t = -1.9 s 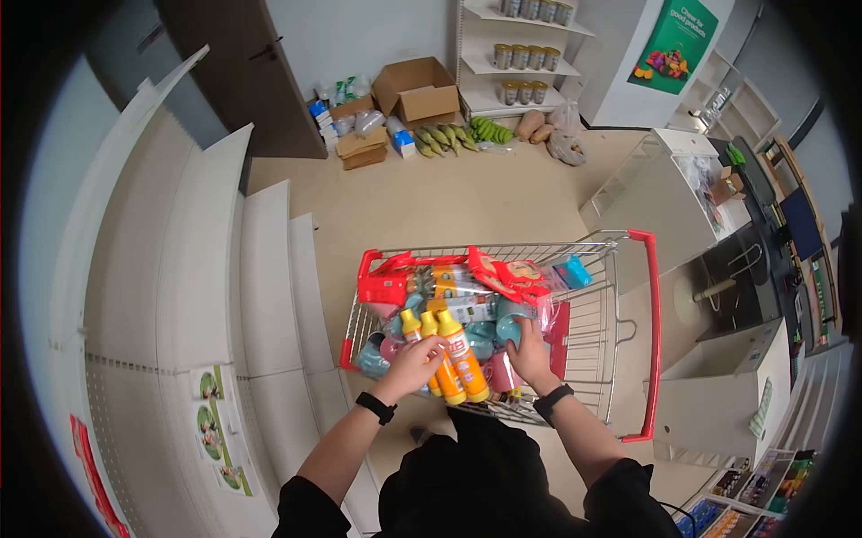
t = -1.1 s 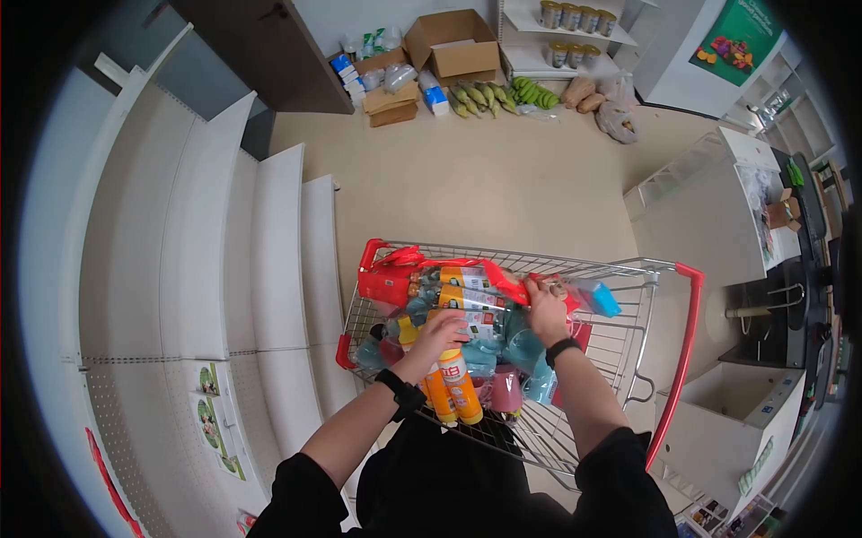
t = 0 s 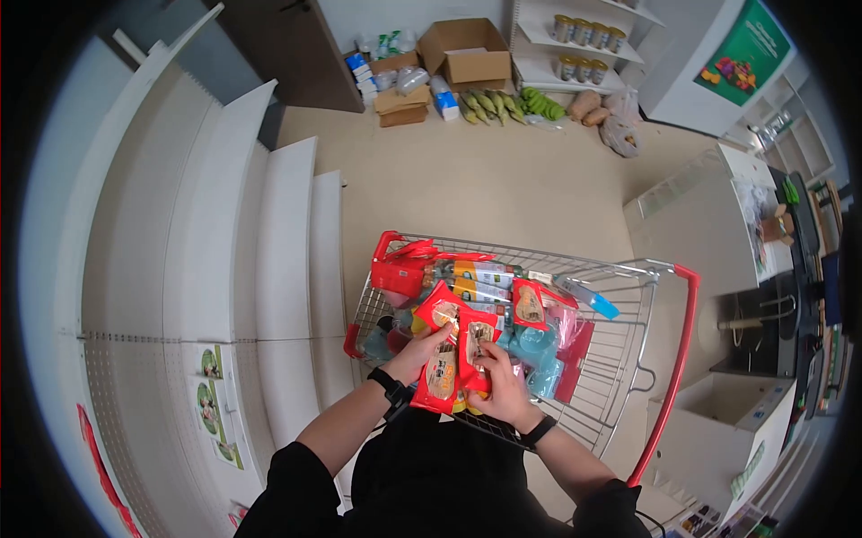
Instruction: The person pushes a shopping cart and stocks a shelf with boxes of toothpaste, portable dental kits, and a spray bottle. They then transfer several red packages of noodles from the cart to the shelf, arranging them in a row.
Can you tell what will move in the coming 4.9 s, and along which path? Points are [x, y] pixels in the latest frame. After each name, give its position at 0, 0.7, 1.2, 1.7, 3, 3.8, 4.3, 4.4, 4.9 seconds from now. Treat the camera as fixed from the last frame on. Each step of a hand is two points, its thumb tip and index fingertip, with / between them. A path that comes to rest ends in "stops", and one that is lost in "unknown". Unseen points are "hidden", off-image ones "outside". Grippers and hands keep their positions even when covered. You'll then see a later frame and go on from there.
red noodle packet: [442, 309] hidden hidden hidden [67, 416] [71, 425] hidden hidden hidden
red noodle packet: [439, 374] [96, 470] hidden [92, 476] hidden [84, 457] hidden hidden hidden

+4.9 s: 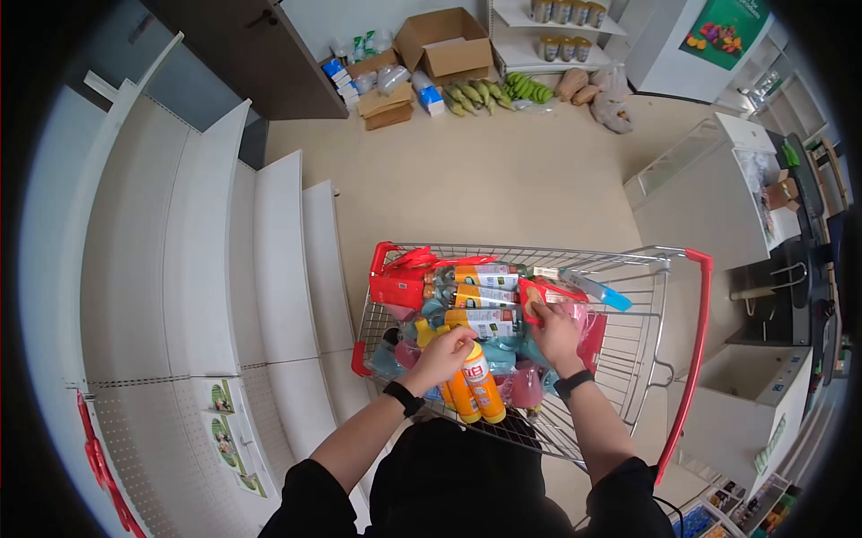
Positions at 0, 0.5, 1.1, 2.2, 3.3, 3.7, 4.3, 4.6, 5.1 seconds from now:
red noodle packet: [536, 301] [486, 302] [432, 314] hidden hidden hidden hidden hidden hidden
red noodle packet: [566, 292] [558, 289] [518, 279] hidden hidden hidden hidden hidden hidden
red noodle packet: [397, 288] [397, 288] [397, 288] [397, 288] [397, 288] [397, 288] [397, 288] [398, 286] [388, 320]
left hand: [473, 347]/[473, 339] [475, 317]/[473, 311] [438, 330]/[432, 315] unknown
right hand: [534, 327]/[536, 305] [566, 302]/[567, 291] [532, 276]/[534, 278] unknown

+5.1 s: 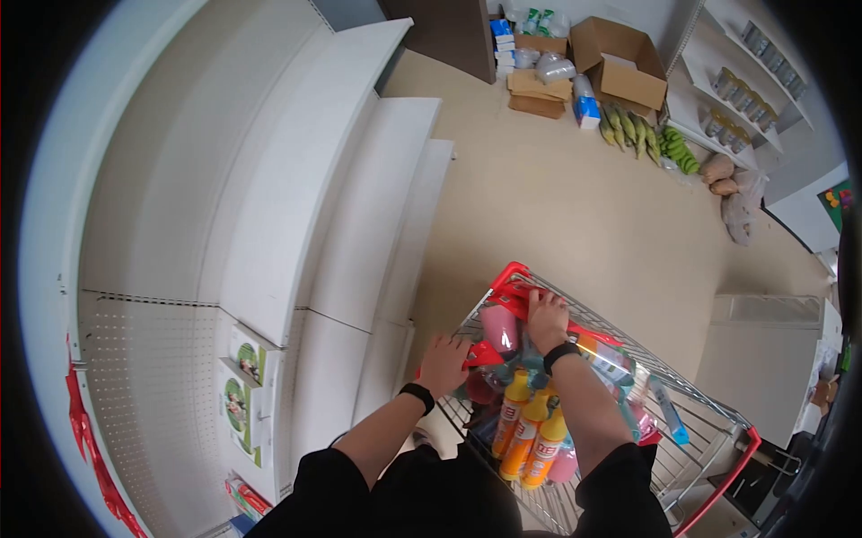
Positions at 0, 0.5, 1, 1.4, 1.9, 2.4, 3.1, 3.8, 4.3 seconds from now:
red noodle packet: [481, 356] [464, 344] [395, 370] outside hidden hidden hidden outside outside
red noodle packet: [519, 299] [551, 329] [477, 370] hidden hidden outside stops
red noodle packet: hidden [513, 333] [420, 400] hidden hidden hidden hidden outside outside
left hand: [464, 367]/[467, 347] [483, 360]/[476, 343] [424, 416]/[424, 379] unknown
right hand: [529, 313]/[537, 295] [563, 356]/[565, 337] [484, 417]/[481, 400] unknown

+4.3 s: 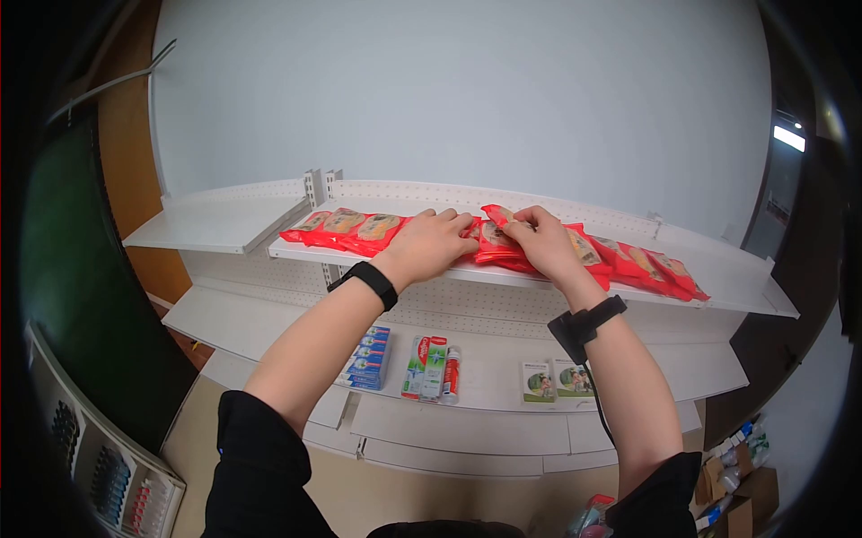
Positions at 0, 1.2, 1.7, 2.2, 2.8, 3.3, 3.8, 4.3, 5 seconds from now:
red noodle packet: [504, 229] [419, 222] [441, 234] stops
left hand: [457, 253]/[468, 247] [379, 259]/[381, 242] [533, 350]/[537, 345] [630, 523]/[634, 521] [601, 520]/[600, 520] [615, 529]/[615, 530] [626, 526]/[638, 524] outside outside
right hand: [508, 224]/[518, 221] [387, 217]/[402, 201] [542, 350]/[550, 330] outside outside outside outside outside outside

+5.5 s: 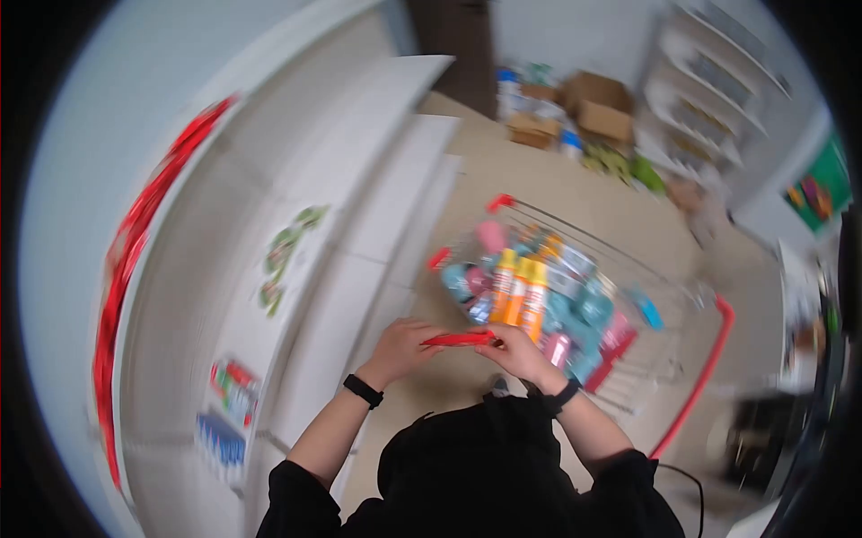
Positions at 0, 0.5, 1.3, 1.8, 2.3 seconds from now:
red noodle packet: [459, 339] [105, 425] [95, 441] stops
left hand: [440, 349]/[443, 334] [113, 453]/[95, 442] [107, 451]/[95, 435] [107, 447]/[94, 437] [129, 450]/[122, 442]
right hand: [476, 353]/[470, 335] [124, 412]/[104, 405] [97, 426]/[86, 419] [154, 226]/[154, 223] [162, 295]/[155, 294]

